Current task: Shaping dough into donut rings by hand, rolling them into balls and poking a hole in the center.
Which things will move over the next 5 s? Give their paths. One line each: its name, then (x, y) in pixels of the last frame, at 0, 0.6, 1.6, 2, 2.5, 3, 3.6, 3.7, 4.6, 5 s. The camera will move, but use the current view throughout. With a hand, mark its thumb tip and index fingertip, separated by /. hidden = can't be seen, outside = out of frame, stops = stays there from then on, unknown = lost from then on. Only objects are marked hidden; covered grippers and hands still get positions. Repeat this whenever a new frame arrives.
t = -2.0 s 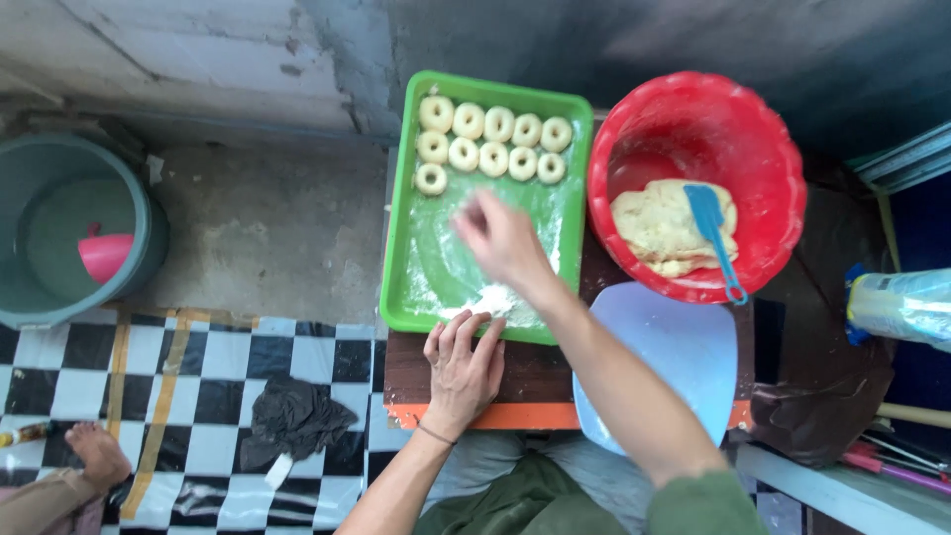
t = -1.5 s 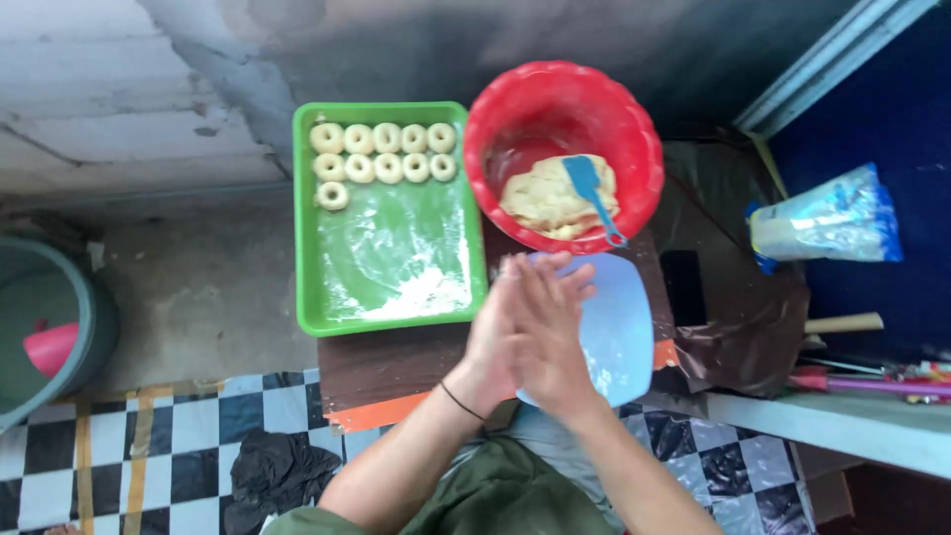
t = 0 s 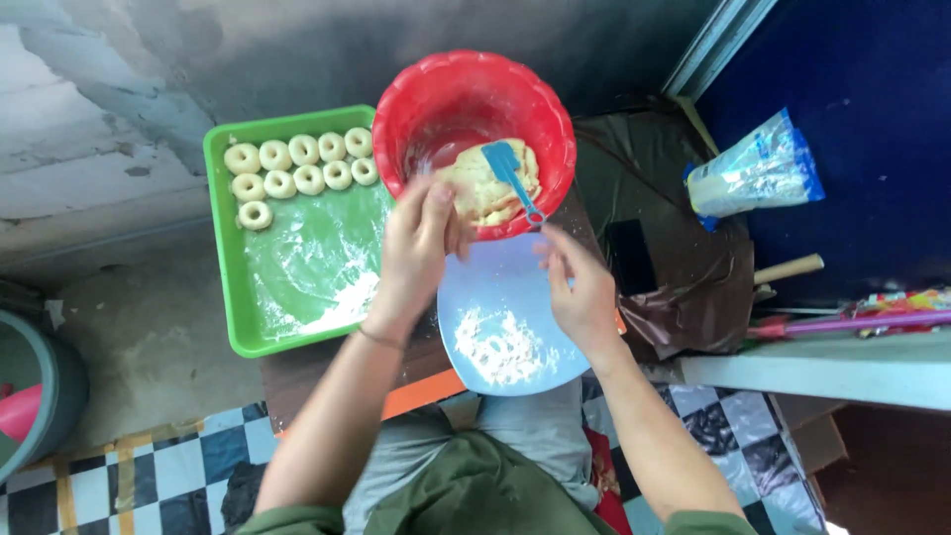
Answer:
blue plastic spatula: (513, 177) (531, 126) (538, 122) (567, 123) (551, 187) (529, 187) (512, 178) (513, 174) (529, 178) (529, 175)
left hand: (441, 185)/(467, 192) (490, 185)/(486, 152) (494, 200)/(493, 173) (498, 183)/(499, 169) (489, 173)/(492, 172) (486, 167)/(490, 164) (486, 162)/(493, 160) (485, 161)/(492, 158) (449, 145)/(464, 140) (465, 177)/(471, 172)
right hand: (555, 259)/(539, 229) (540, 176)/(540, 151) (540, 176)/(539, 151) (563, 176)/(557, 169) (551, 218)/(546, 203) (525, 213)/(511, 209) (507, 196)/(493, 191) (505, 191)/(490, 186) (533, 209)/(531, 187) (534, 211)/(525, 195)

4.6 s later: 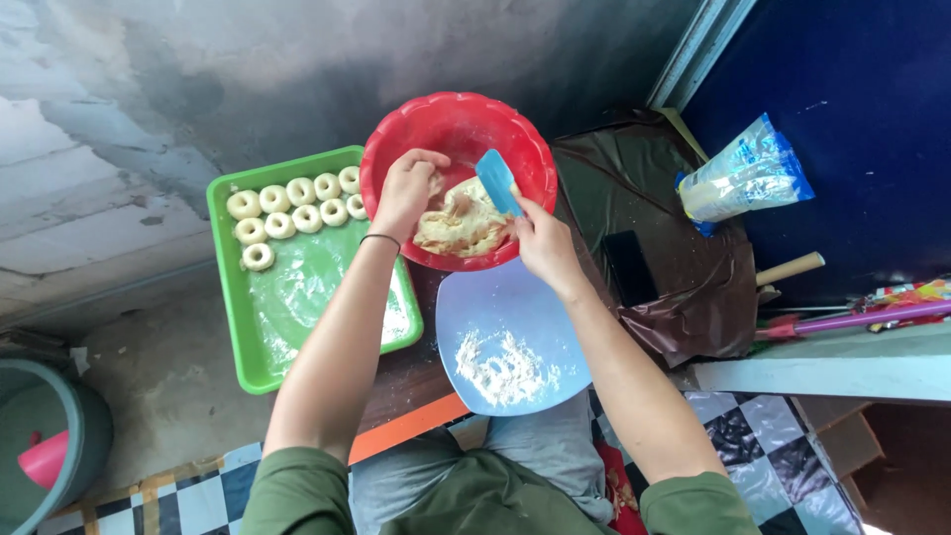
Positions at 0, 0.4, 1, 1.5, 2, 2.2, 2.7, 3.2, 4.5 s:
blue plastic spatula: (505, 193) (500, 196) (482, 197) (493, 206) (477, 195) (476, 197) (486, 185) stops
small piece of dough: (435, 183) (444, 184) (456, 185) (437, 137) (434, 279) (385, 259) (424, 198) (434, 190) (553, 417)
left hand: (429, 166)/(444, 159) (452, 194)/(458, 189) (457, 187)/(457, 183) (439, 138)/(446, 119) (404, 221)/(444, 241) (377, 217)/(389, 230) (418, 165)/(430, 152) (434, 173)/(443, 163) (563, 439)/(544, 398)
right hand: (517, 222)/(514, 201) (517, 224)/(509, 209) (489, 214)/(478, 209) (514, 239)/(509, 213) (505, 240)/(490, 212) (492, 240)/(479, 227) (464, 218)/(459, 201) (472, 189)/(467, 184) (558, 421)/(560, 403)

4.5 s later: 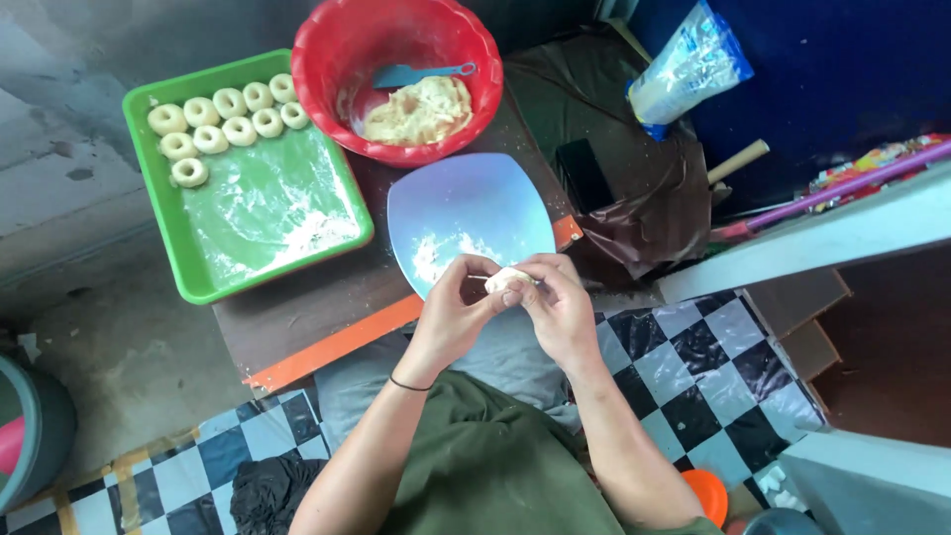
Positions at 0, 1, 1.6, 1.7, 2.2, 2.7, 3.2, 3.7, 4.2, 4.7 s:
small piece of dough: (508, 281) (516, 328) (514, 331) (512, 323) (518, 317) (499, 291) (471, 284) (478, 299) (486, 280) (481, 279)
left hand: (518, 296)/(500, 270) (519, 342)/(513, 331) (498, 334)/(495, 324) (493, 337)/(488, 327) (495, 349)/(494, 321) (494, 302)/(498, 297) (464, 259)/(462, 286) (454, 261)/(454, 291) (476, 283)/(475, 272) (459, 280)/(468, 268)
right hand: (512, 281)/(514, 268) (525, 327)/(523, 309) (532, 328)/(529, 320) (535, 316)/(529, 310) (531, 304)/(530, 293) (504, 292)/(491, 306) (486, 266)/(470, 285) (499, 269)/(494, 285) (500, 282)/(495, 261) (502, 279)/(497, 268)

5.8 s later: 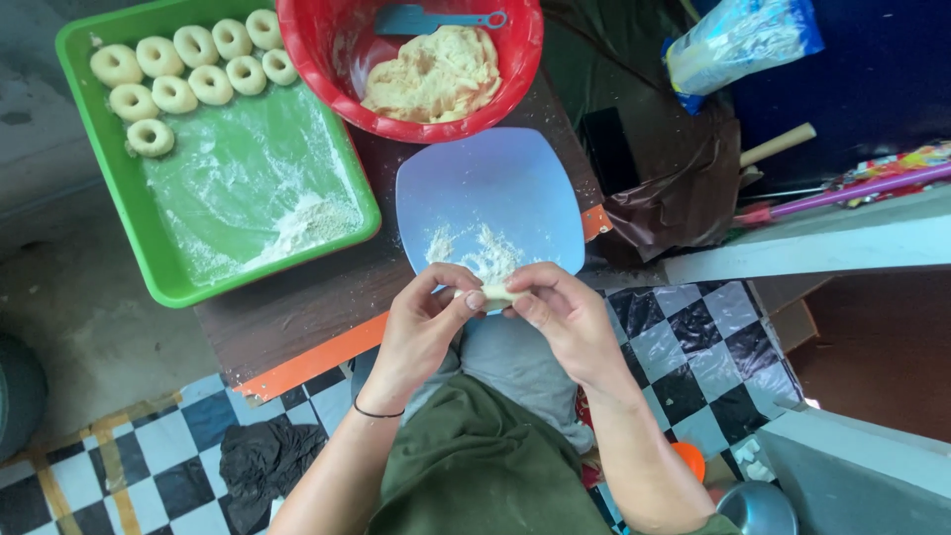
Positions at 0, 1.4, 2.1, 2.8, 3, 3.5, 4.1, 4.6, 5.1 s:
small piece of dough: (495, 296) (567, 301) (546, 285) (572, 268) (581, 276) (592, 284) (590, 243) (589, 214) (586, 159)
left hand: (479, 294)/(477, 288) (548, 320)/(547, 284) (521, 300)/(520, 262) (571, 285)/(553, 251) (580, 296)/(573, 266) (582, 295)/(579, 270) (581, 255)/(567, 234) (586, 249)/(567, 218) (577, 178)/(571, 164)
right hand: (513, 296)/(509, 282) (613, 292)/(602, 266) (583, 275)/(589, 255) (588, 290)/(598, 252) (582, 292)/(595, 258) (596, 297)/(608, 263) (607, 260)/(613, 235) (607, 230)/(612, 211) (588, 177)/(598, 165)

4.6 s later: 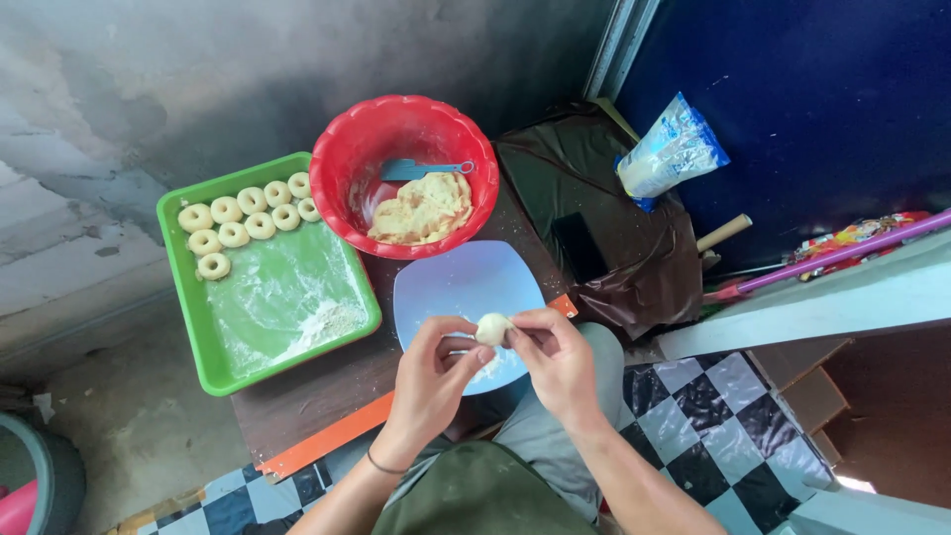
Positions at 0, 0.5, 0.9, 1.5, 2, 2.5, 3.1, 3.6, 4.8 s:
small piece of dough: (493, 328) (490, 289) (486, 280) (510, 284) (522, 276) hidden hidden hidden hidden
left hand: (488, 356)/(475, 333) (482, 304)/(475, 295) (475, 292)/(478, 287) (505, 298)/(492, 290) (513, 303)/(521, 288) (445, 252)/(451, 260) (438, 283)/(503, 238) (465, 272)/(509, 247) (492, 305)/(501, 251)
right hand: (511, 339)/(514, 325) (496, 300)/(504, 290) (491, 301)/(491, 293) (521, 293)/(528, 280) (526, 292)/(519, 288) (523, 313)/(517, 268) (409, 364)/(421, 269) (462, 324)/(459, 239) (452, 338)/(456, 267)

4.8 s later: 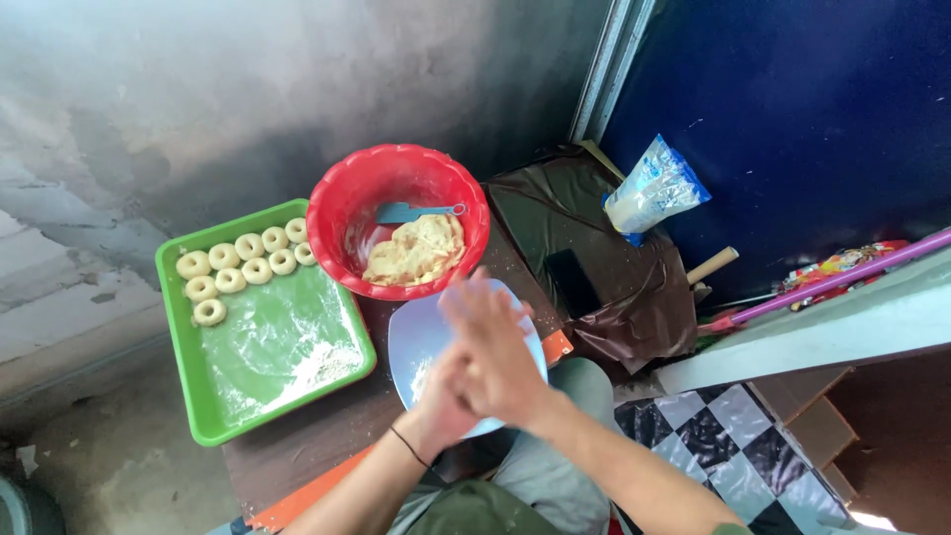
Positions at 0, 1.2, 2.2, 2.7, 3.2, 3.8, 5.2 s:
small piece of dough: hidden hidden (470, 344) (476, 328) (481, 315) (463, 334) (473, 330)
left hand: (478, 338)/(486, 283) (448, 336)/(483, 287) (461, 308)/(487, 288) (441, 335)/(483, 314) (387, 359)/(397, 374) (392, 379)/(372, 363) (394, 380)/(380, 367)
right hand: (440, 372)/(442, 302) (418, 386)/(419, 304) (508, 303)/(502, 255) (441, 340)/(439, 291) (475, 320)/(474, 298) (462, 337)/(457, 326) (476, 337)/(474, 333)

